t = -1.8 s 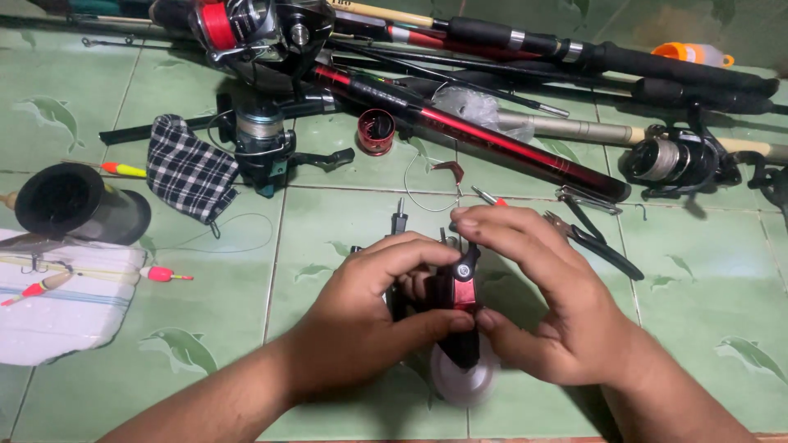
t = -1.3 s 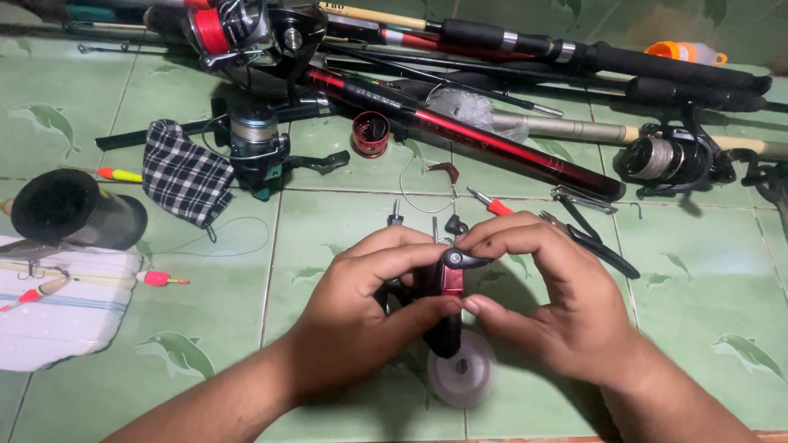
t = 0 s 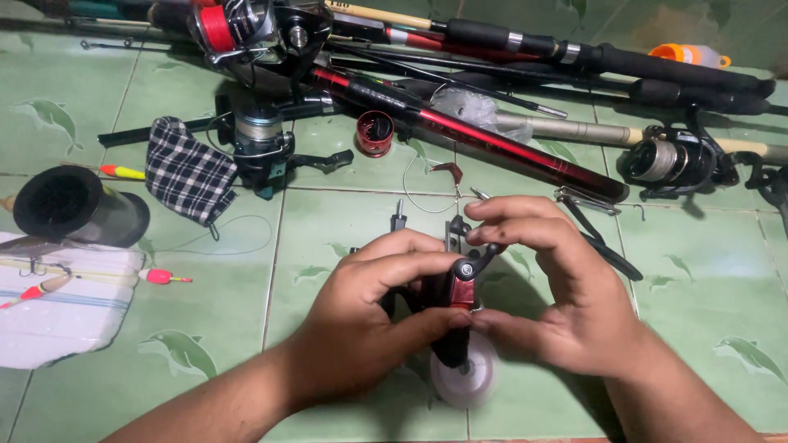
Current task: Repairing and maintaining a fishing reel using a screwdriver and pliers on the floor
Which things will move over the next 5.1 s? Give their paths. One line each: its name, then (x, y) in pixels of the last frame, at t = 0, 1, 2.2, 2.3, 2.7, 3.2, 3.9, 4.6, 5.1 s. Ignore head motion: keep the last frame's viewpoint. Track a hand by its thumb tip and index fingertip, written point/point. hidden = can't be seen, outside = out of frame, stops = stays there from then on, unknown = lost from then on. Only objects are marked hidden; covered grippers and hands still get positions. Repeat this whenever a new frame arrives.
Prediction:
black and red spinning reel body: (453, 305) (454, 300) (454, 301) (455, 302) (466, 319) (457, 311) (452, 311) (461, 307) (461, 303)
left hand: (459, 321)/(471, 275) (459, 312)/(466, 277) (453, 311)/(460, 272) (453, 315)/(457, 271) (466, 338)/(469, 290) (461, 328)/(468, 285) (458, 321)/(461, 281) (467, 334)/(467, 278) (470, 335)/(468, 279)
right hand: (477, 321)/(489, 235) (495, 275)/(499, 209) (485, 305)/(487, 247) (494, 300)/(493, 223) (538, 229)/(528, 178) (528, 311)/(497, 239) (500, 291)/(509, 229) (488, 303)/(457, 224) (483, 314)/(450, 238)

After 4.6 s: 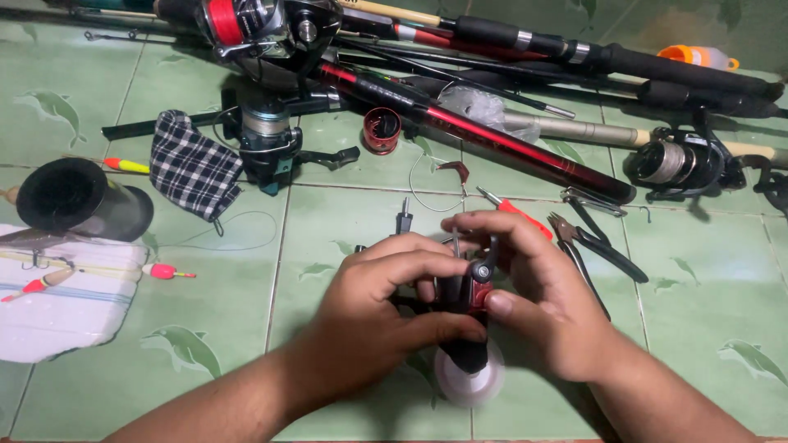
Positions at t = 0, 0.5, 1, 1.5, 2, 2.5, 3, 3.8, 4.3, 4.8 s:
black and red spinning reel body: (464, 308) (463, 303) (457, 250) (429, 247) (409, 237) (388, 231) (387, 230) (394, 238) (442, 276) (443, 283)
small metal line roller: hidden hidden hidden hidden (478, 250) hidden hidden hidden (490, 235) (487, 234)
left hand: (469, 335)/(470, 278) (473, 335)/(472, 279) (420, 262)/(439, 208) (443, 293)/(427, 187) (390, 237)/(422, 205) (355, 197)/(410, 206) (347, 193)/(414, 206) (367, 214)/(412, 194) (430, 301)/(463, 216) (425, 307)/(463, 224)
right hand: (492, 303)/(460, 223) (486, 314)/(453, 237) (491, 276)/(487, 209) (470, 289)/(490, 241) (645, 168)/(648, 143) (485, 279)/(480, 254) (486, 277)/(495, 263) (493, 266)/(478, 242) (495, 258)/(499, 232) (496, 248)/(490, 225)

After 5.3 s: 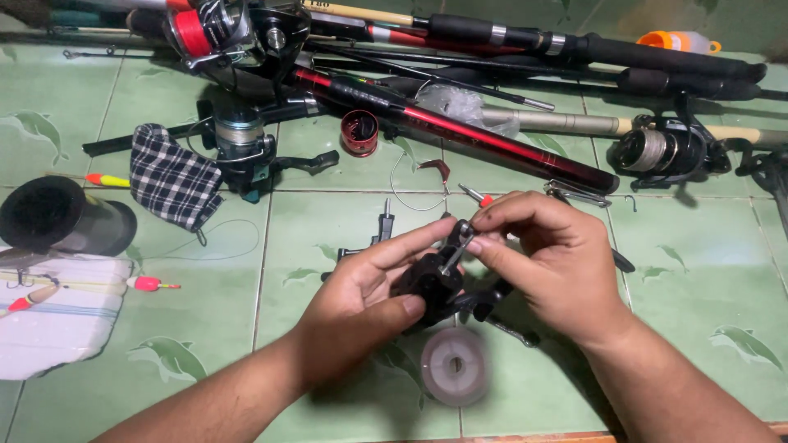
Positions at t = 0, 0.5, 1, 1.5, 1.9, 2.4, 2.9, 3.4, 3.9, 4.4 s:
black and red spinning reel body: (433, 288) (413, 293) (399, 263) (401, 265) (399, 264) (403, 274) (402, 279) (402, 277) stops
small metal line roller: (469, 231) (465, 242) (464, 249) (466, 252) (464, 250) (469, 254) (466, 258) (464, 254) (460, 256) (457, 267)
left hand: (416, 310)/(451, 228) (392, 256)/(447, 250) (367, 209)/(448, 245) (370, 212)/(451, 247) (363, 207)/(449, 246) (391, 242)/(455, 253) (386, 260)/(453, 251) (390, 251)/(451, 250) (391, 243)/(444, 237) (390, 233)/(441, 245)
right hand: (480, 252)/(484, 230) (473, 261)/(477, 242) (481, 266)/(472, 247) (482, 268)/(473, 248) (486, 262)/(472, 246) (481, 271)/(478, 252) (474, 278)/(477, 256) (478, 272)/(475, 255) (473, 272)/(480, 262) (480, 280)/(473, 269)

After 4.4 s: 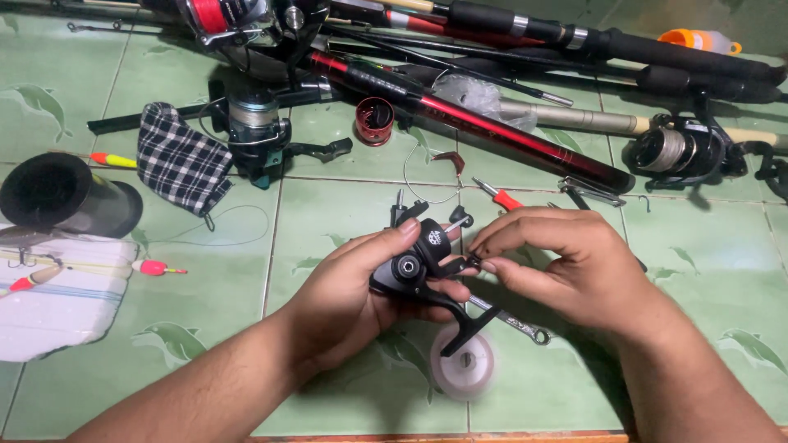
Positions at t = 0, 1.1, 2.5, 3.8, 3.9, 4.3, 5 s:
black and red spinning reel body: (416, 265) (402, 255) (409, 256) (406, 251) (394, 240) (374, 228) (403, 254)
curved silver bail wire: (411, 191) (411, 191) (411, 191) (411, 191) (411, 191) (420, 194) (435, 199)
small metal line roller: (474, 261) (470, 251) (465, 240) (469, 223) (449, 209) (423, 195) (458, 231)
left hand: (406, 224)/(456, 238) (384, 209)/(448, 216) (394, 216)/(433, 214) (389, 218)/(430, 206) (371, 205)/(413, 189) (351, 192)/(389, 188) (389, 220)/(428, 215)
right hand: (495, 274)/(489, 263) (488, 275)/(482, 242) (488, 249)/(478, 244) (512, 210)/(498, 190) (488, 214)/(470, 184) (432, 227)/(433, 203) (444, 242)/(438, 225)

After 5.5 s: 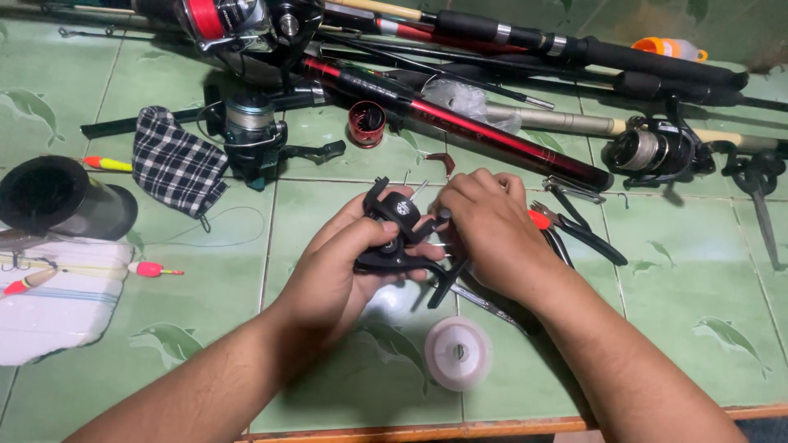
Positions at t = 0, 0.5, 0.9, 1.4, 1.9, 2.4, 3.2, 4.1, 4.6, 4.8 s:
black and red spinning reel body: (392, 240) (383, 231) (365, 212) (363, 211) (383, 226) stops
curved silver bail wire: hidden hidden hidden (470, 189) (455, 189) (455, 196) (453, 208) (474, 207) (450, 230) (453, 225)
small metal line roller: (445, 214) (434, 204) (415, 180) (413, 178) (433, 198) (434, 202) stops
left hand: (382, 231)/(410, 192) (371, 214)/(402, 190) (344, 185)/(377, 181) (340, 182)/(373, 176) (368, 199)/(401, 180) stops
right hand: (453, 231)/(440, 217) (433, 229)/(432, 217) (427, 230)/(429, 208) (481, 187)/(495, 185) (468, 198)/(472, 194) (465, 204)/(472, 191) (461, 210)/(468, 201) (482, 235)/(463, 193) (474, 258)/(445, 227) (468, 250)/(447, 228)

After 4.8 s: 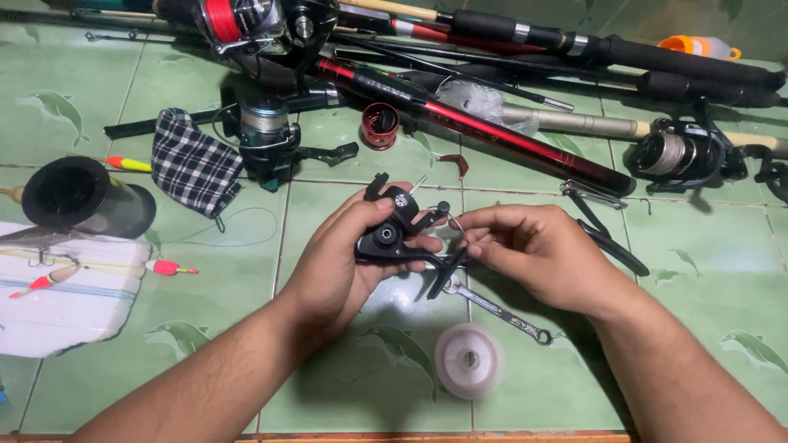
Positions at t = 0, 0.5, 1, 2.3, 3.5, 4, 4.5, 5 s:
black and red spinning reel body: (390, 231) (398, 238) (418, 256) (432, 268) (434, 272) (425, 267) stops
curved silver bail wire: (461, 228) (504, 202) (501, 214) (494, 211) (496, 213) (530, 208) (497, 200) (479, 212)
small metal line roller: (443, 207) (449, 214) (467, 238) (477, 255) (482, 258) (473, 251) (472, 247) (471, 245)
left hand: (378, 206)/(409, 186) (384, 215)/(414, 197) (409, 245)/(437, 213) (429, 275)/(455, 235) (433, 276)/(459, 233) (419, 259)/(452, 227) stops
right hand: (478, 253)/(457, 230) (511, 204)/(502, 200) (513, 233)/(507, 227) (514, 239)/(506, 239) (512, 240)/(502, 240) (539, 223)/(532, 227) (500, 235)/(485, 223) (482, 260)/(477, 240)

